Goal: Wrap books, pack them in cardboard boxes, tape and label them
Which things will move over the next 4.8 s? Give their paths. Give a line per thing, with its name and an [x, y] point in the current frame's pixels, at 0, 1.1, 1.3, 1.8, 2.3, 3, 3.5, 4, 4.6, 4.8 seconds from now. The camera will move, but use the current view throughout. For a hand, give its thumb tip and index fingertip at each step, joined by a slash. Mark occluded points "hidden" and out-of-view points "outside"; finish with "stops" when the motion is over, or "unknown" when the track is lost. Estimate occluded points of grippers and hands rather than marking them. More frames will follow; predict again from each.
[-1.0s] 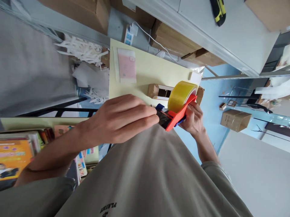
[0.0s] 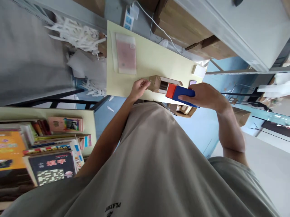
orange and blue tape dispenser: [181, 95] [175, 91] [174, 92] [184, 92] [179, 88] [183, 89] [179, 89] [179, 89] [181, 89] [183, 89]
small cardboard box: [163, 85] [163, 85] [164, 86] [168, 86] [171, 86] [172, 86] [167, 83] [172, 85] [176, 86] [175, 86]
left hand: [152, 80]/[148, 84] [164, 94]/[162, 77] [166, 94]/[166, 83] [162, 90]/[162, 81] [160, 88]/[158, 79] [159, 79]/[156, 82] [155, 76]/[151, 78] [167, 77]/[161, 69] [174, 94]/[170, 77] [174, 94]/[170, 77]
right hand: [178, 97]/[190, 99] [169, 92]/[181, 95] [167, 94]/[179, 94] [179, 93]/[190, 95] [175, 90]/[182, 89] [182, 91]/[185, 90] [180, 91]/[182, 92] [180, 90]/[181, 91] [181, 91]/[182, 91] [184, 91]/[186, 93]

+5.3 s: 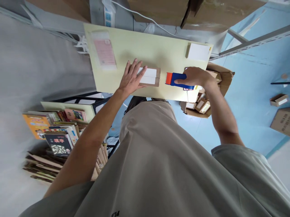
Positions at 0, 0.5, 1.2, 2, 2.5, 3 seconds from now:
orange and blue tape dispenser: [179, 80] [173, 82] outside outside stops
small cardboard box: [147, 77] [147, 76] [143, 80] [143, 78] [139, 72] [140, 69]
left hand: [151, 89]/[147, 69] [150, 91]/[147, 66] [217, 17]/outside [142, 79]/[135, 78] [131, 76]/[132, 77] [130, 81]/[133, 79]
right hand: [172, 82]/[182, 80] [163, 86]/[168, 86] outside [150, 76]/[159, 75] [157, 77]/[157, 74] [151, 78]/[155, 81]

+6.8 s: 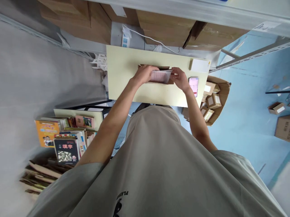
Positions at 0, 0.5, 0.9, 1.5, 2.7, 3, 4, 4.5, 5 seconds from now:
orange and blue tape dispenser: outside outside outside outside outside outside [163, 72] [153, 86] [155, 88]
left hand: [154, 73]/[158, 72] [149, 74]/[150, 68] [146, 81]/[146, 72] [150, 75]/[147, 70] [144, 77]/[147, 72] [163, 35]/[165, 26] [156, 84]/[154, 85] [137, 72]/[138, 75] [139, 78]/[138, 82]
right hand: [167, 75]/[169, 69] [173, 73]/[174, 71] [161, 82]/[162, 79] [165, 78]/[169, 69] [169, 75]/[166, 76] [207, 17]/[209, 1] [157, 78]/[159, 78] [143, 90]/[153, 89] [138, 86]/[155, 90]

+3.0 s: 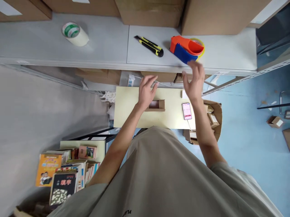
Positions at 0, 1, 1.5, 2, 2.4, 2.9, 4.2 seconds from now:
orange and blue tape dispenser: [187, 49] [158, 104] [149, 114] [150, 115] [159, 104] stops
left hand: [157, 83]/[158, 78] [155, 114]/[154, 114] [140, 106]/[141, 107] [141, 109]/[141, 112] [141, 104]/[141, 108] [147, 103]/[147, 107] [154, 108]/[152, 105]
right hand: [182, 73]/[182, 65] [155, 110]/[157, 108] [144, 119]/[153, 117] [141, 116]/[154, 117] [150, 108]/[162, 106] [147, 106]/[158, 103] [147, 107]/[160, 103]

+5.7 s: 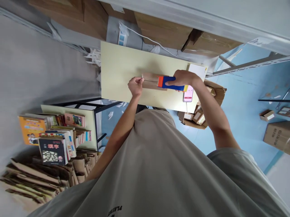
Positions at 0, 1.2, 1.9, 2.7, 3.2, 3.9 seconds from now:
orange and blue tape dispenser: [171, 83] [180, 86] outside outside outside hidden
small cardboard box: [153, 81] [157, 81] [160, 82] [156, 81] [157, 83] [162, 87]
left hand: [142, 76]/[142, 79] [148, 75]/[146, 73] [213, 26]/outside [151, 79]/[147, 80] [146, 80]/[145, 82] [149, 95]/[149, 87]
right hand: [164, 84]/[174, 84] [179, 88]/[183, 88] outside [163, 82]/[168, 77] [168, 82]/[170, 81] [170, 99]/[174, 95]

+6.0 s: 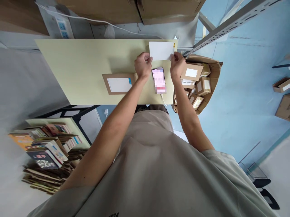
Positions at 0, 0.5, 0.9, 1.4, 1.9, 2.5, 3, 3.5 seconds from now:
white shipping label: [162, 51] [143, 46] [139, 47] [140, 48] [107, 42] [145, 82] [196, 60] [135, 85]
right hand: [172, 51]/[171, 53] [151, 48]/[149, 58] [149, 41]/[151, 51] [150, 42]/[152, 52] [146, 41]/[151, 51] [148, 76]/[156, 81] [198, 66]/[193, 70] [142, 81]/[159, 84]

